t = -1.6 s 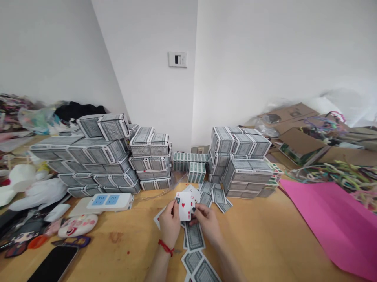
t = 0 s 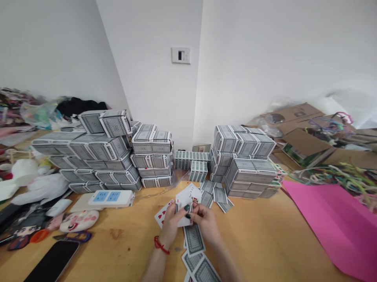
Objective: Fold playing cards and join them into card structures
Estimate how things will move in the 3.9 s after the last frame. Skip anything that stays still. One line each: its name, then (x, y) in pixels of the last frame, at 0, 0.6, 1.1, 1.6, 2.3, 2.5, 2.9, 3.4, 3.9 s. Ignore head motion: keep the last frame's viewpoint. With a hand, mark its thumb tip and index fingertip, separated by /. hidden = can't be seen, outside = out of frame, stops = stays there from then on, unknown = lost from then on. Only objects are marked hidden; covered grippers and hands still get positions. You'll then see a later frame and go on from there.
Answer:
ace of hearts playing card: (186, 213) (186, 214) (185, 212) (186, 208) (191, 212) stops
left hand: (188, 209)/(189, 207) (193, 209)/(191, 205) (189, 207)/(188, 205) (182, 199)/(188, 205) (186, 208)/(182, 218) stops
right hand: (189, 214)/(195, 218) (190, 217)/(193, 221) (185, 217)/(190, 231) (190, 210)/(190, 219) (197, 206)/(198, 214) (197, 206)/(197, 211) (199, 202)/(200, 212) (198, 203)/(202, 216) (197, 204)/(200, 217)

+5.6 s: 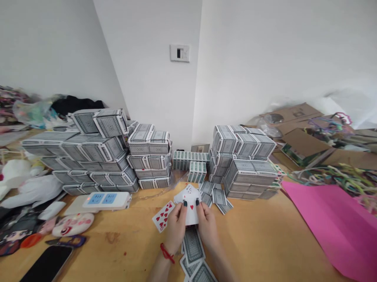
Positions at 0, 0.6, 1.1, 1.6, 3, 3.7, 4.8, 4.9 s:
left hand: (186, 207)/(187, 215) (185, 207)/(185, 217) (184, 207)/(183, 199) (183, 207)/(183, 200) (183, 207)/(182, 199) (184, 208)/(183, 199) stops
right hand: (198, 204)/(196, 213) (196, 205)/(192, 208) (197, 207)/(197, 195) (197, 208)/(198, 196) (197, 206)/(195, 195) (197, 206)/(195, 197) (198, 207)/(195, 200) (198, 208)/(195, 201)

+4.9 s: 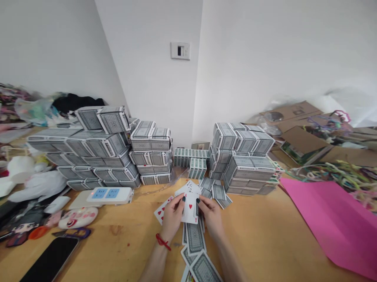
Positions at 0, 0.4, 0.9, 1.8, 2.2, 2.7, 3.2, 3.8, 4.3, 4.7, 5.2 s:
left hand: (185, 201)/(186, 194) (184, 202)/(185, 195) (188, 203)/(189, 199) (185, 204)/(189, 202) (182, 204)/(186, 205) (185, 206)/(187, 206) (185, 200)/(188, 197) (185, 200)/(187, 202) (189, 202)/(190, 205) (186, 201)/(188, 204) (185, 202)/(187, 202)
right hand: (198, 201)/(195, 195) (197, 202)/(195, 199) (199, 204)/(199, 203) (197, 204)/(197, 203) (197, 202)/(194, 203) (194, 204)/(194, 205) (196, 201)/(193, 206) (193, 204)/(191, 212) (190, 206)/(193, 218) (190, 205)/(189, 216) (190, 205)/(186, 213)

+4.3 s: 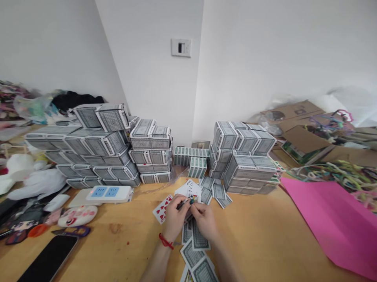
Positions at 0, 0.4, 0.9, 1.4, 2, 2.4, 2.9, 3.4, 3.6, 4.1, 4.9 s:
left hand: (189, 202)/(190, 204) (186, 200)/(188, 203) (185, 201)/(186, 201) (187, 201)/(187, 201) (184, 200)/(184, 202) (185, 199)/(185, 199) (188, 202)/(187, 205) (187, 202)/(186, 205) (185, 200)/(187, 201) (186, 199)/(183, 207) (187, 203)/(188, 202)
right hand: (190, 205)/(192, 217) (190, 204)/(189, 215) (190, 205)/(185, 212) (190, 204)/(186, 212) (190, 207)/(183, 210) (191, 202)/(187, 203) (193, 205)/(193, 207) (193, 206)/(194, 207) (194, 204)/(193, 205) (191, 206)/(192, 208) (192, 203)/(192, 205)

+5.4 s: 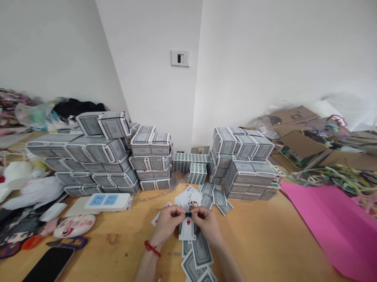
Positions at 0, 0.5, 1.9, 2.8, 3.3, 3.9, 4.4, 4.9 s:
ace of hearts playing card: (188, 223) (188, 225) (186, 224) (191, 222) (191, 221) (191, 224) (192, 222) (193, 218)
left hand: (188, 216)/(187, 217) (186, 217)/(187, 218) (183, 215)/(181, 215) (191, 214)/(190, 214) (193, 213)/(191, 215) (194, 214)/(191, 215) (193, 212)/(194, 214) (193, 210)/(194, 212)
right hand: (191, 215)/(191, 216) (191, 216)/(189, 217) (193, 217)/(195, 216) (195, 213)/(197, 215) (200, 215)/(200, 216) (198, 216)/(199, 217) (199, 215)/(199, 215) (197, 210)/(198, 210)

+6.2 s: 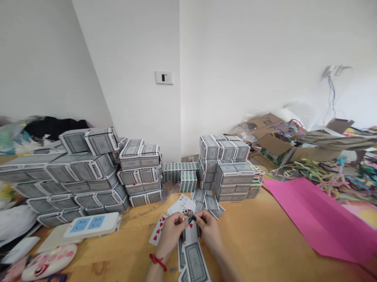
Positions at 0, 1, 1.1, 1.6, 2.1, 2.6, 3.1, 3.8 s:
ace of hearts playing card: (191, 227) (194, 219) (194, 220) (189, 216) (192, 214) (193, 216) (189, 225) (188, 222)
left hand: (189, 221)/(189, 223) (188, 219)/(188, 212) (188, 220)/(189, 214) (184, 215)/(184, 211) (190, 218)/(189, 218) (190, 220)/(189, 221) (188, 216)/(191, 215) (185, 216)/(187, 213)
right hand: (194, 216)/(195, 220) (198, 214)/(197, 216) (197, 215)/(197, 218) (190, 224)/(189, 217) (198, 213)/(194, 214) (202, 212)/(201, 214) (195, 215)/(196, 221) (195, 214)/(194, 219)

